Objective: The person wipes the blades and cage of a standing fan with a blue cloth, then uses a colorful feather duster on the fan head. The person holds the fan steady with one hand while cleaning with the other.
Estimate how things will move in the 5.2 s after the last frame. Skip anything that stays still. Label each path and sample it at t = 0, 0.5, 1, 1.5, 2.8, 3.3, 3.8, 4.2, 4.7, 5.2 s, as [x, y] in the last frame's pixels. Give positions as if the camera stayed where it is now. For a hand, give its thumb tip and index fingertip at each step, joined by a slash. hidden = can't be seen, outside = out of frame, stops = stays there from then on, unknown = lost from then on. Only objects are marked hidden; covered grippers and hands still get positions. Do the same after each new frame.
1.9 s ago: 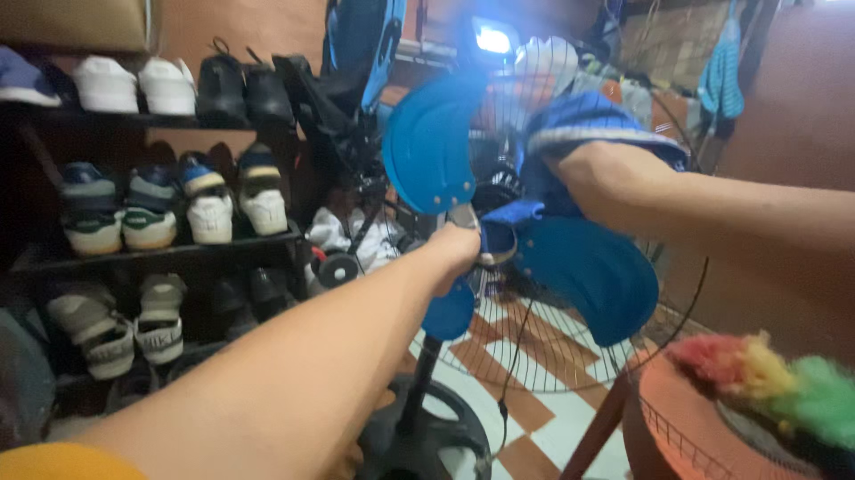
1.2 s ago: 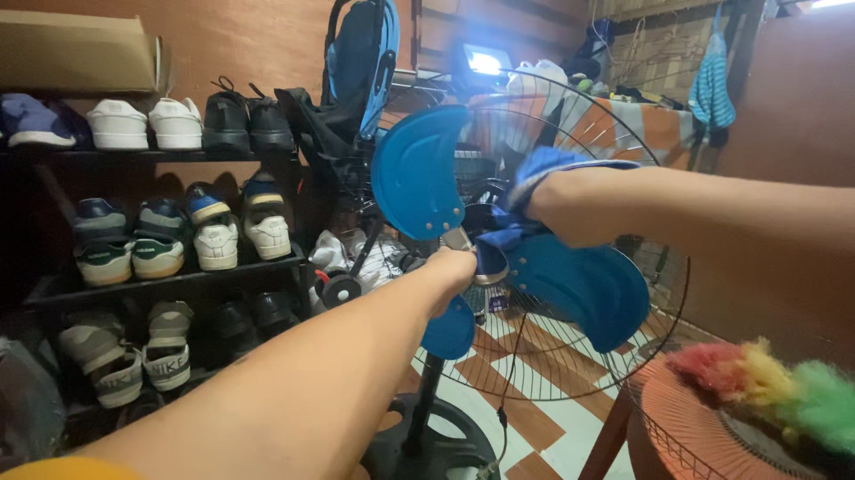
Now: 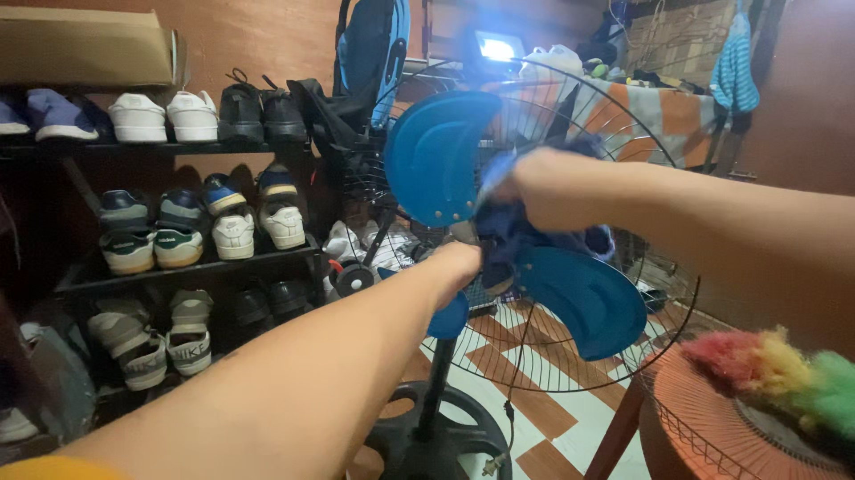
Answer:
blue cloth: [514, 220] [521, 175] [559, 335] [514, 394] [495, 418] [497, 415] [505, 382] [589, 280] [665, 317] [552, 313]
standing fan with blue blades: [484, 256] [484, 255] [470, 246] [493, 266] [491, 252] [491, 256] [483, 257] [475, 254] [478, 248] [463, 241]
left hand: [495, 249]/[477, 255] [495, 248]/[479, 257] [501, 248]/[485, 257] [509, 248]/[467, 252] [501, 238]/[473, 239] [502, 236]/[473, 239] [496, 246]/[446, 241] [491, 254]/[425, 253] [494, 244]/[441, 272] [412, 224]/[433, 236]
right hand: [546, 207]/[510, 208] [554, 210]/[519, 206] [565, 271]/[519, 271] [547, 356]/[524, 340] [483, 380]/[464, 376] [515, 374]/[502, 381] [529, 294]/[511, 301] [647, 148]/[628, 141] [599, 197]/[589, 203] [512, 203]/[502, 203]

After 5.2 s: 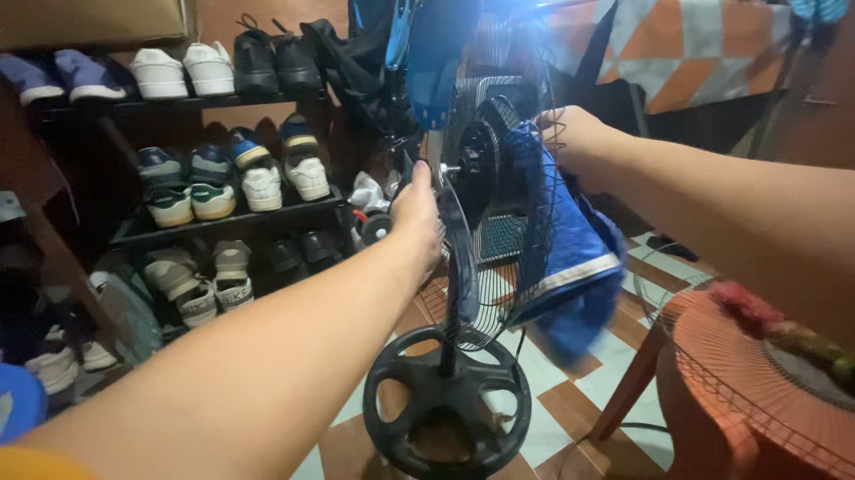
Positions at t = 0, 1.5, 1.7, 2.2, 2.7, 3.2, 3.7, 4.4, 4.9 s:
blue cloth: [568, 253] [435, 195] [436, 177] [407, 125] [425, 191] [358, 45] [452, 185] [462, 54] [481, 39]
standing fan with blue blades: [474, 180] [477, 191] [477, 187] [455, 205] [472, 178] [467, 190] [484, 187] [499, 199] [495, 196]
left hand: [418, 164]/[443, 176] [375, 127]/[341, 117] [382, 143]/[308, 99] [400, 141]/[339, 108] [394, 149]/[340, 118] [402, 154]/[348, 113] [371, 22]/[356, 47] [378, 15]/[386, 37] [375, 22]/[381, 34]
right hand: [527, 136]/[516, 137] [448, 86]/[450, 69] [439, 99]/[435, 74] [388, 66]/[375, 28] [415, 103]/[405, 64] [394, 88]/[366, 41] [436, 79]/[418, 30] [419, 67]/outside [398, 58]/[381, 1]

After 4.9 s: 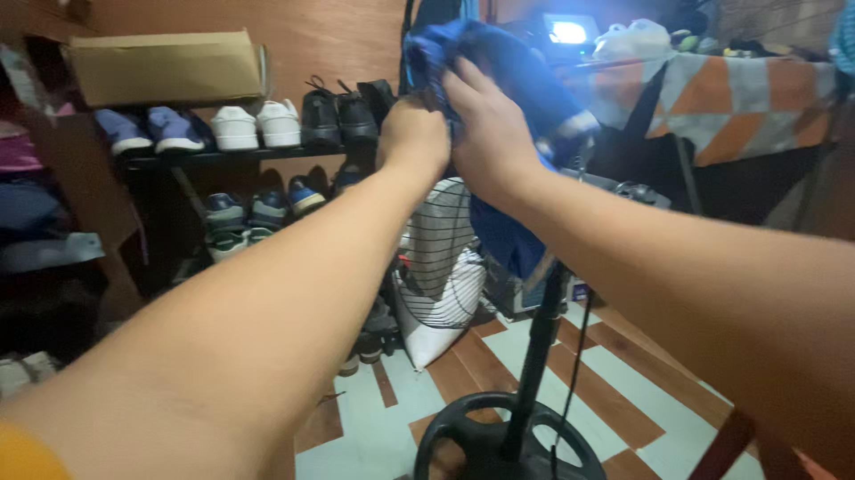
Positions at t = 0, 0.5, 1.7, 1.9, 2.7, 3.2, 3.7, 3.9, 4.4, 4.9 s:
blue cloth: [534, 107] [530, 120] [530, 123] [522, 254] [517, 251] [525, 257] [526, 267] [520, 262] [532, 184] [483, 184]
standing fan with blue blades: [548, 253] [543, 251] [544, 257] [493, 222] [492, 212] [494, 211] [501, 211] [479, 216] [493, 204] [551, 229]
left hand: [430, 94]/[434, 103] [440, 88]/[445, 106] [446, 98]/[440, 109] [428, 90]/[431, 119] [427, 93]/[429, 129] [430, 90]/[432, 124] [423, 91]/[426, 121] [423, 89]/[426, 119] [407, 88]/[421, 124] [407, 91]/[419, 120]
right hand: [452, 126]/[438, 78] [460, 127]/[450, 71] [465, 113]/[459, 55] [504, 155]/[486, 93] [532, 151]/[519, 109] [528, 169]/[500, 120] [534, 185]/[521, 145] [507, 165]/[481, 113] [512, 81]/[483, 58] [516, 44]/[508, 8]

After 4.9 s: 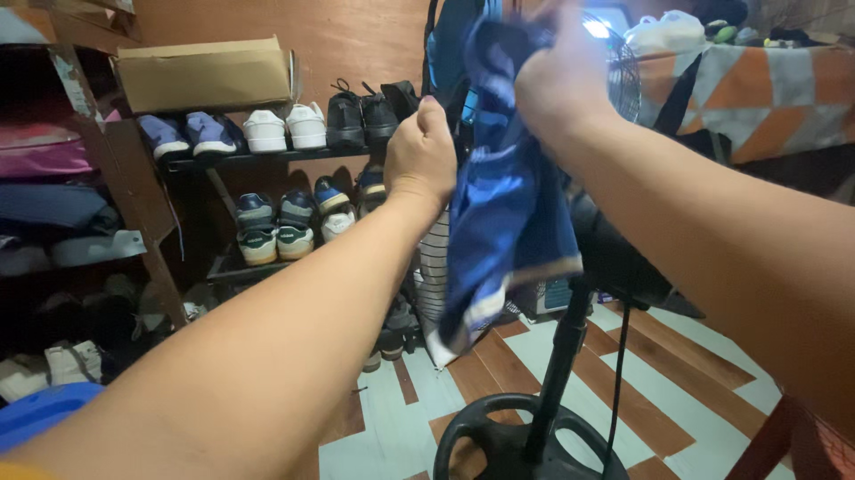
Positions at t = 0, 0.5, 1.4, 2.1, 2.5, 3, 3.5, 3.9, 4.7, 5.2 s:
blue cloth: [505, 187] [512, 177] [571, 134] [572, 165] [546, 262] [543, 242] [555, 223] [552, 220] [548, 245] [540, 227]
standing fan with blue blades: [574, 233] [586, 230] [516, 210] [514, 215] [520, 214] [509, 212] [516, 211] [510, 211] stops
left hand: [430, 94]/[442, 122] [432, 101]/[441, 128] [431, 103]/[440, 123] [439, 95]/[448, 121] [451, 90]/[450, 134] [452, 90]/[450, 135] [453, 93]/[447, 143] [449, 97]/[445, 144] [454, 93]/[449, 143] [457, 92]/[449, 143]
right hand: [541, 46]/[534, 10] [512, 36]/[489, 23] [561, 22]/[552, 21] [616, 17]/[614, 27] [563, 195]/[559, 166] [555, 150]/[538, 90] [583, 159]/[563, 133] [583, 147]/[573, 111] [556, 156]/[532, 110] [555, 149]/[536, 97]

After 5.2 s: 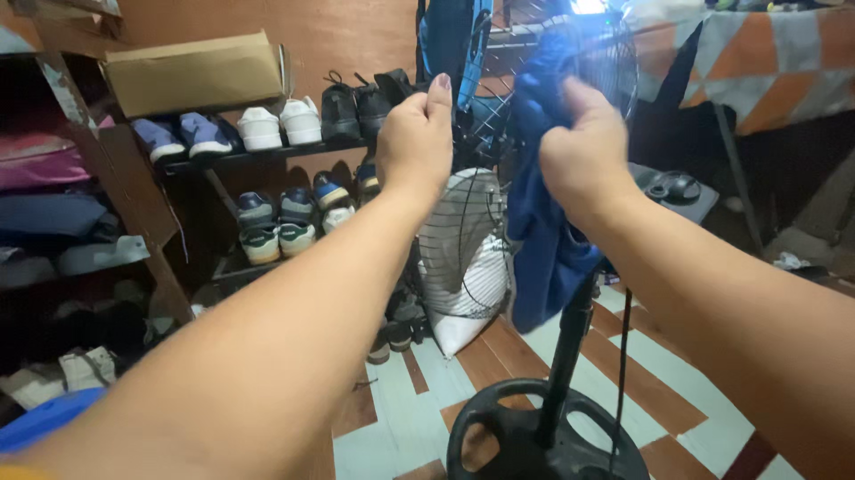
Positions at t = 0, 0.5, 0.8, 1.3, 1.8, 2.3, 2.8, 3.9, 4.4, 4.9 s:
blue cloth: [537, 213] [534, 235] [531, 307] [511, 260] [563, 223] [607, 217] [613, 227] [621, 233] [630, 245] [618, 267]
standing fan with blue blades: [502, 200] [499, 201] [540, 199] [504, 179] [505, 196] [514, 198] [521, 198] [521, 202] [538, 205] [536, 202]
left hand: [445, 77]/[440, 131] [447, 79]/[445, 126] [440, 80]/[436, 129] [427, 87]/[427, 135] [435, 84]/[435, 131] [435, 81]/[433, 133] [431, 80]/[425, 132] [440, 76]/[438, 129] [447, 66]/[440, 117] [455, 67]/[449, 118]
right hand: [549, 132]/[527, 79] [534, 154]/[517, 99] [547, 277]/[534, 258] [547, 206]/[536, 179] [576, 168]/[572, 149] [598, 150]/[617, 151] [635, 151]/[627, 136] [605, 166]/[592, 147] [622, 184]/[584, 176] [601, 224]/[567, 190]

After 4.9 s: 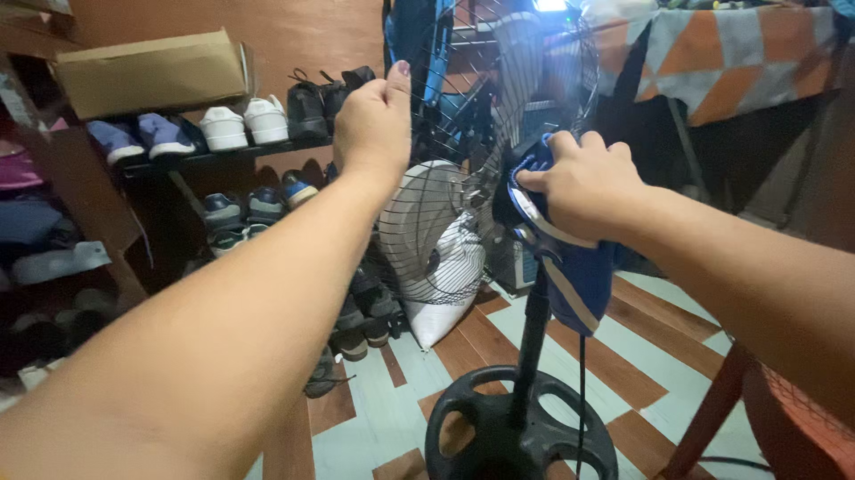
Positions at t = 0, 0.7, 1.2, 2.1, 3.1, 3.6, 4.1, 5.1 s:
blue cloth: [572, 253] [583, 251] [574, 257] [540, 176] [515, 220] [520, 202] [509, 172] [503, 216]
standing fan with blue blades: [492, 193] [494, 196] [490, 198] [472, 202] [466, 198] [462, 193] [456, 189] [464, 191]
left hand: [404, 63]/[403, 115] [407, 58]/[404, 111] [407, 59]/[406, 110] [399, 66]/[400, 117] [383, 74]/[385, 125] [389, 72]/[391, 117] [377, 68]/[381, 84] [382, 42]/[380, 89]
right hand: [554, 213]/[522, 181] [557, 223]/[529, 204] [538, 234]/[527, 195] [538, 63]/[534, 34] [494, 152]/[510, 122] [529, 102]/[541, 102] [517, 43]/[515, 22] [515, 127]/[513, 107]

